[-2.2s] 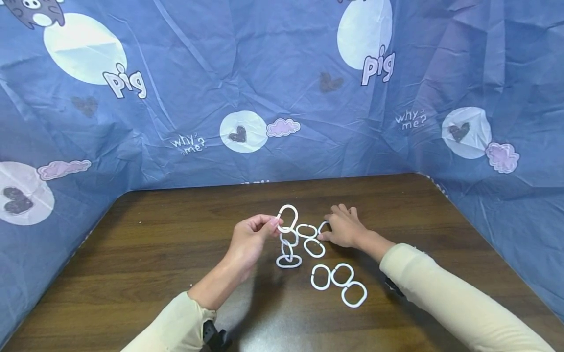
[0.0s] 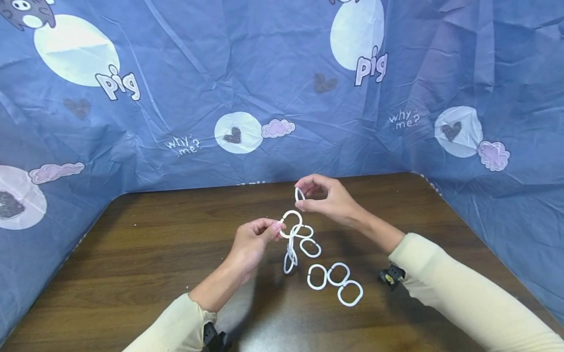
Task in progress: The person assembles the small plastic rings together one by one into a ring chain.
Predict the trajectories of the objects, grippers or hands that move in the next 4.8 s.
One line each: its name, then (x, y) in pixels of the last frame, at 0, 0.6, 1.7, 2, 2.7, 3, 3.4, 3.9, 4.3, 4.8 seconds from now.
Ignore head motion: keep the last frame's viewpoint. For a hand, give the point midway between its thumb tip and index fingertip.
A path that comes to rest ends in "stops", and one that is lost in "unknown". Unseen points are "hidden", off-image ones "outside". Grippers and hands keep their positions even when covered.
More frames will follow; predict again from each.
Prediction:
white plastic ring chain: (292, 242) (292, 248) (290, 248) (289, 251) (292, 249) (295, 247) (294, 247) (284, 240) (280, 241) (277, 242)
white plastic ring: (300, 198) (285, 208) (284, 220) (289, 215) (289, 213) (288, 216) (285, 220) (275, 214) stops
left hand: (280, 223) (282, 226) (279, 227) (279, 228) (275, 227) (276, 219) (279, 219) (269, 216) stops
right hand: (293, 195) (281, 207) (280, 218) (283, 213) (282, 213) (281, 216) (277, 219) (290, 201) (303, 223) (302, 243)

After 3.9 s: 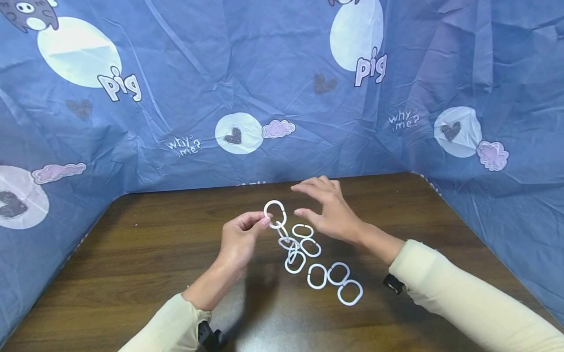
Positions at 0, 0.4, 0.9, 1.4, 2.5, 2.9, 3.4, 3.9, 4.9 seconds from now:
white plastic ring: (275, 214) (274, 212) (272, 215) (273, 217) (275, 217) (276, 218) (279, 219) (281, 222) (285, 231)
white plastic ring: (310, 247) (310, 247) (310, 247) (310, 248) (309, 234) (305, 213) (298, 207) (295, 210) (290, 215)
left hand: (269, 216) (267, 214) (265, 217) (267, 219) (269, 219) (270, 219) (272, 220) (274, 223) (276, 230)
right hand: (290, 201) (303, 223) (302, 243) (302, 246) (302, 232) (300, 213) (294, 203) (292, 207) (287, 211)

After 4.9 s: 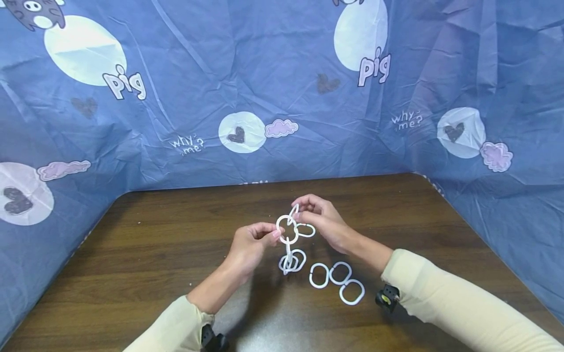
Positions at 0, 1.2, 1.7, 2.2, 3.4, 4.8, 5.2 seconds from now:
white plastic ring: (293, 213) (286, 222) (284, 222) (279, 223) (278, 224) (282, 224) (284, 224)
white plastic ring: (305, 230) (305, 230) (305, 230) (305, 230) (305, 230) (316, 205) (304, 206)
right hand: (290, 210) (281, 220) (280, 220) (297, 215) (299, 228) (310, 201) (300, 201)

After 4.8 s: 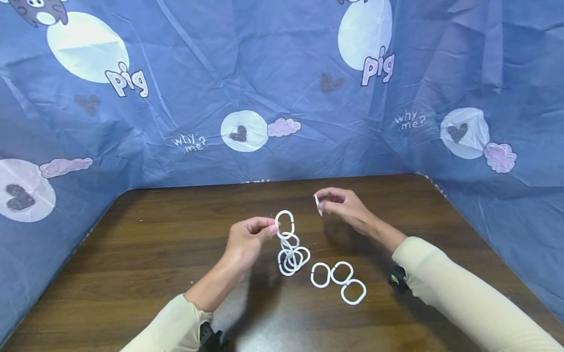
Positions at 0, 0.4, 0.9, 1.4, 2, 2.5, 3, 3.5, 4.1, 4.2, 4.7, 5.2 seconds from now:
white plastic ring: (318, 204) (307, 205) (299, 211) (299, 211) (294, 214) (294, 212) (288, 217) (285, 214) (278, 214) stops
left hand: (276, 222) (278, 222) (277, 222) (277, 221) (279, 226) (284, 226) (289, 221) (282, 223) (275, 225) stops
right hand: (312, 201) (302, 200) (296, 205) (296, 205) (290, 208) (290, 207) (285, 212) (284, 207) (286, 203) (294, 204) (321, 240) (334, 271)

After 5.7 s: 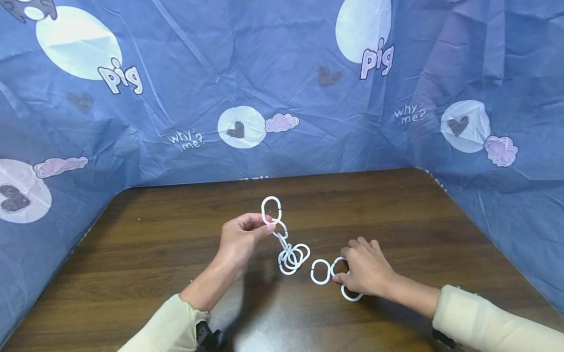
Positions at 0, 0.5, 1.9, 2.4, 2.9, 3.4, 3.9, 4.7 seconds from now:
white plastic ring chain: (284, 241) (284, 241) (291, 247) (292, 246) (293, 250) stops
white plastic ring: (271, 210) (274, 210) (288, 223) (289, 224) (296, 230) (293, 234) hidden hidden
white plastic ring: (342, 269) (340, 259) (305, 230) (306, 231) (303, 226) (303, 219) (300, 218) (293, 220)
left hand: (271, 221) (272, 222) (282, 232) (284, 233) (287, 238) (285, 238) (283, 222) (284, 224)
right hand: (334, 267) (332, 255) (299, 227) (300, 229) (296, 225) (296, 218) (294, 216) (289, 218)

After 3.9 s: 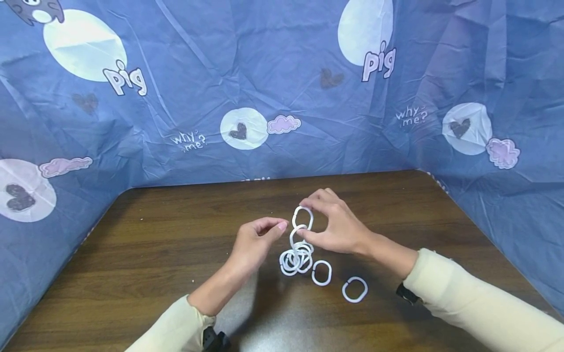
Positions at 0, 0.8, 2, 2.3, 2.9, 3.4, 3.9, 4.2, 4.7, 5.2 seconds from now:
white plastic ring: (302, 219) (295, 221) (287, 217) (286, 217) (286, 217) (287, 219) (289, 222) (290, 223) (294, 229) (299, 233)
white plastic ring: (355, 289) (355, 289) (355, 289) (355, 289) (353, 287) (348, 268) (343, 245) (333, 234) (319, 227) (306, 227)
right hand: (295, 217) (290, 219) (333, 268) (342, 281) (343, 284) (337, 265) (333, 241) (325, 233) (310, 226) (297, 228)

